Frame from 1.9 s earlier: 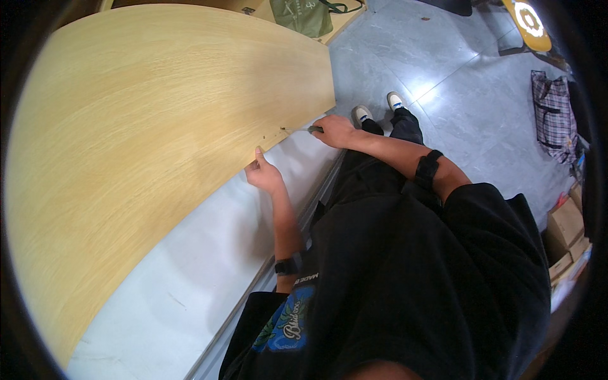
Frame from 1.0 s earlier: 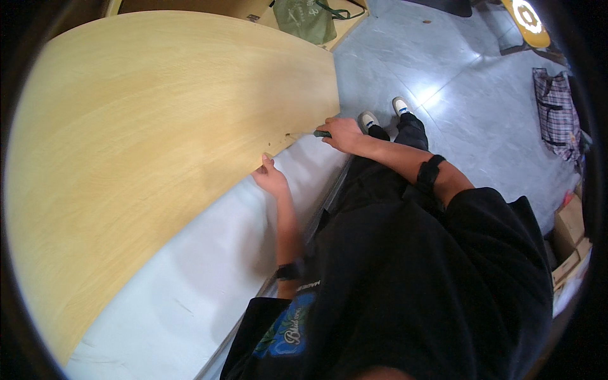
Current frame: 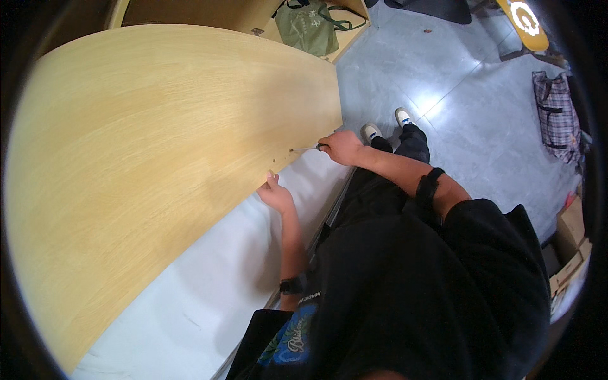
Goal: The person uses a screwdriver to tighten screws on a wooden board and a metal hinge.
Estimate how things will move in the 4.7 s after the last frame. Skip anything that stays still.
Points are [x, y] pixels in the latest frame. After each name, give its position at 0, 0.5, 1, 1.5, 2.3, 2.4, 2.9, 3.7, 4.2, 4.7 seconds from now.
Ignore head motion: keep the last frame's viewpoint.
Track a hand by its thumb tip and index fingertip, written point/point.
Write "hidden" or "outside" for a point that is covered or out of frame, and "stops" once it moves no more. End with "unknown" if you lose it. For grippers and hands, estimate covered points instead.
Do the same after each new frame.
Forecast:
green-handled screwdriver: [318, 147] [322, 146] [413, 120] [479, 103] [508, 54] [509, 49] [508, 1] outside outside outside
wooden wardrobe door: [187, 150] [161, 148] [165, 134] [279, 72] stops
left hand: [268, 173]/[261, 172] [271, 173]/[265, 171] [291, 166]/[287, 167] [347, 122]/[347, 124] outside outside outside outside outside outside
right hand: [325, 152]/[325, 144] [329, 153]/[327, 143] [418, 129]/[420, 125] [471, 103]/[475, 112] [501, 54]/[500, 59] [501, 47]/[500, 51] outside/[505, 5] outside outside outside

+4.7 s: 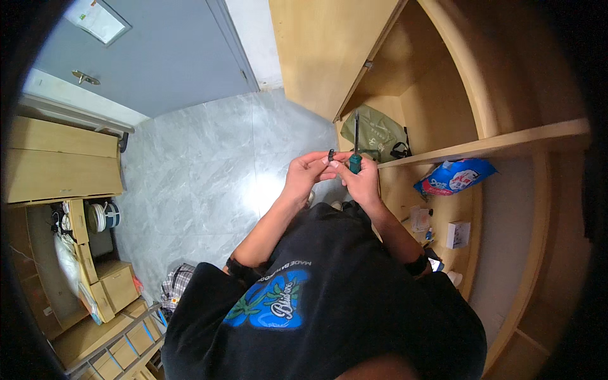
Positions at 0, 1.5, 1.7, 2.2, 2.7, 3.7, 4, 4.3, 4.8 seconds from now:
green-handled screwdriver: [355, 157] [377, 202] [379, 212] [384, 216] [389, 207] [405, 205] [404, 198] [403, 191] [379, 190]
small metal hinge plate: [331, 155] [382, 191] [387, 198] [386, 203] [384, 205] [370, 209] [362, 209] [347, 205] [342, 179]
left hand: [326, 157]/[335, 155] [360, 185]/[363, 183] [362, 192]/[366, 190] [364, 197]/[368, 195] [362, 197]/[367, 195] [356, 201]/[358, 199] [347, 202]/[347, 198] [330, 192]/[333, 191] [331, 165]/[333, 164]
right hand: [335, 163]/[336, 160] [376, 193]/[379, 189] [377, 199]/[380, 196] [379, 204]/[383, 200] [377, 201]/[380, 194] [397, 205]/[400, 206] [397, 200]/[405, 206] [391, 193]/[391, 193] [371, 196]/[375, 194]

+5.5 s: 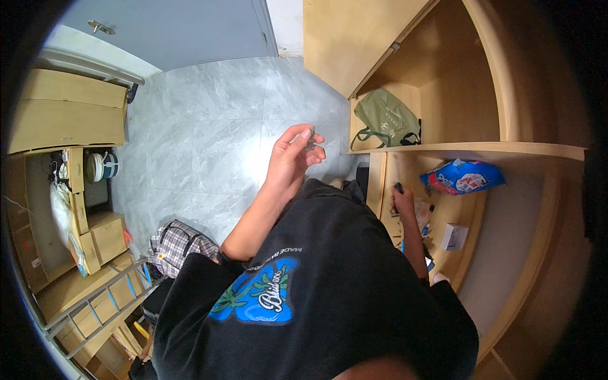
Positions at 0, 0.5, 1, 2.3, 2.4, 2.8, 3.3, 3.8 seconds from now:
green-handled screwdriver: [398, 187] [355, 173] [339, 164] [348, 31] [353, 27] [354, 21] [309, 30] [287, 77]
small metal hinge plate: [312, 139] [308, 127] [289, 122] [313, 6] [321, 3] outside [330, 22] [332, 67]
left hand: [307, 131]/[314, 128] [297, 121]/[302, 114] [283, 119]/[286, 114] [309, 1]/[313, 2] outside outside [336, 16]/[338, 21] [338, 64]/[344, 68]
right hand: [398, 188]/[400, 190] [357, 190]/[355, 165] [344, 177]/[344, 149] [351, 42]/[357, 25] [355, 39]/[363, 22] [353, 33]/[363, 20] [296, 41]/[314, 30] [271, 80]/[291, 83]

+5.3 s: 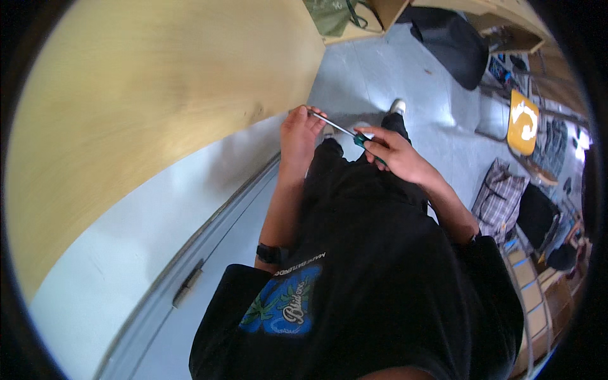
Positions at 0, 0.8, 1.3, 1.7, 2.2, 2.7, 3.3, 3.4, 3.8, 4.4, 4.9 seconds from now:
green-handled screwdriver: [356, 138] [297, 135] [296, 133] [295, 128] [289, 124] [281, 125] [284, 124] [284, 124] [290, 119] [286, 123] [284, 118]
small metal hinge plate: [309, 112] [259, 112] [260, 112] [258, 111] [254, 107] stops
left hand: [301, 106]/[310, 107] [256, 114]/[262, 113] [257, 114]/[261, 111] [258, 116]/[267, 113] [257, 114]/[263, 109] [254, 111]/[259, 110] [259, 111]/[267, 108] [260, 111]/[267, 108] [264, 108]/[272, 104] [264, 108]/[272, 104] [284, 116]/[283, 108]
right hand: [368, 143]/[358, 134] [306, 144]/[302, 136] [305, 141]/[301, 133] [307, 137]/[304, 126] [305, 136]/[302, 119] [292, 135]/[291, 126] [302, 130]/[300, 134] [301, 129]/[298, 133] [312, 120]/[311, 125] [303, 130]/[305, 132] [304, 120]/[306, 125]

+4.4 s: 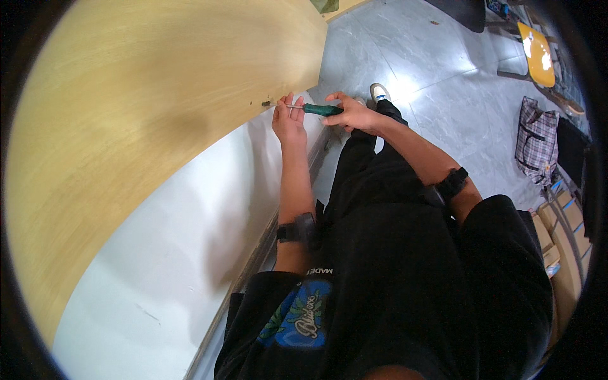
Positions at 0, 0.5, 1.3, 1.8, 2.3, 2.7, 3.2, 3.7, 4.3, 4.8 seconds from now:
left hand: [278, 100]/[285, 95] [301, 102]/[298, 95] [302, 104]/[302, 99] [299, 108]/[297, 102] [300, 108]/[299, 101] [300, 109]/[296, 101] [303, 109]/[295, 98] [297, 105]/[289, 93] [293, 101]/[292, 93] [300, 101]/[299, 96]
right hand: [325, 110]/[328, 113] [323, 100]/[327, 106] [320, 102]/[324, 116] [322, 109]/[322, 116] [325, 109]/[322, 115] [323, 108]/[321, 117] [320, 109]/[320, 107] [321, 103]/[321, 91] [319, 101]/[325, 110] [322, 97]/[324, 104]

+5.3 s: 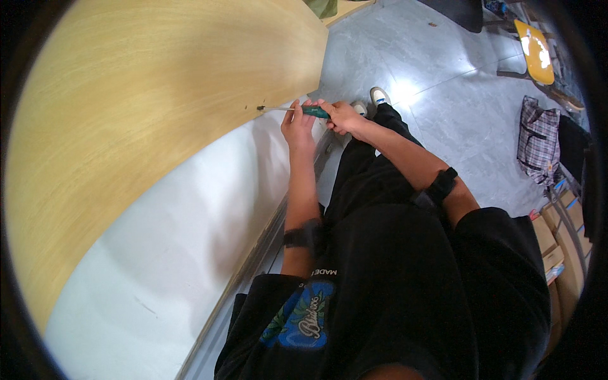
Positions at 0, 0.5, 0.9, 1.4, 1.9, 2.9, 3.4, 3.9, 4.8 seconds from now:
green-handled screwdriver: [302, 110] [301, 115] [300, 107] [308, 101] [368, 36] [512, 17] hidden [501, 22] [370, 107]
wooden wardrobe door: [150, 88] [150, 88] [150, 88] [152, 49] [139, 67] [169, 92] stops
small screw: hidden hidden hidden hidden hidden hidden hidden outside [321, 100]
left hand: [297, 103]/[301, 102] [295, 104]/[298, 103] [294, 105]/[298, 104] [280, 94]/[287, 92] [261, 94]/[265, 99] outside unknown
right hand: [317, 108]/[323, 111] [313, 111]/[318, 118] [322, 103]/[321, 114] [322, 98]/[323, 104] [386, 43]/[378, 48] [510, 24]/[508, 22] unknown

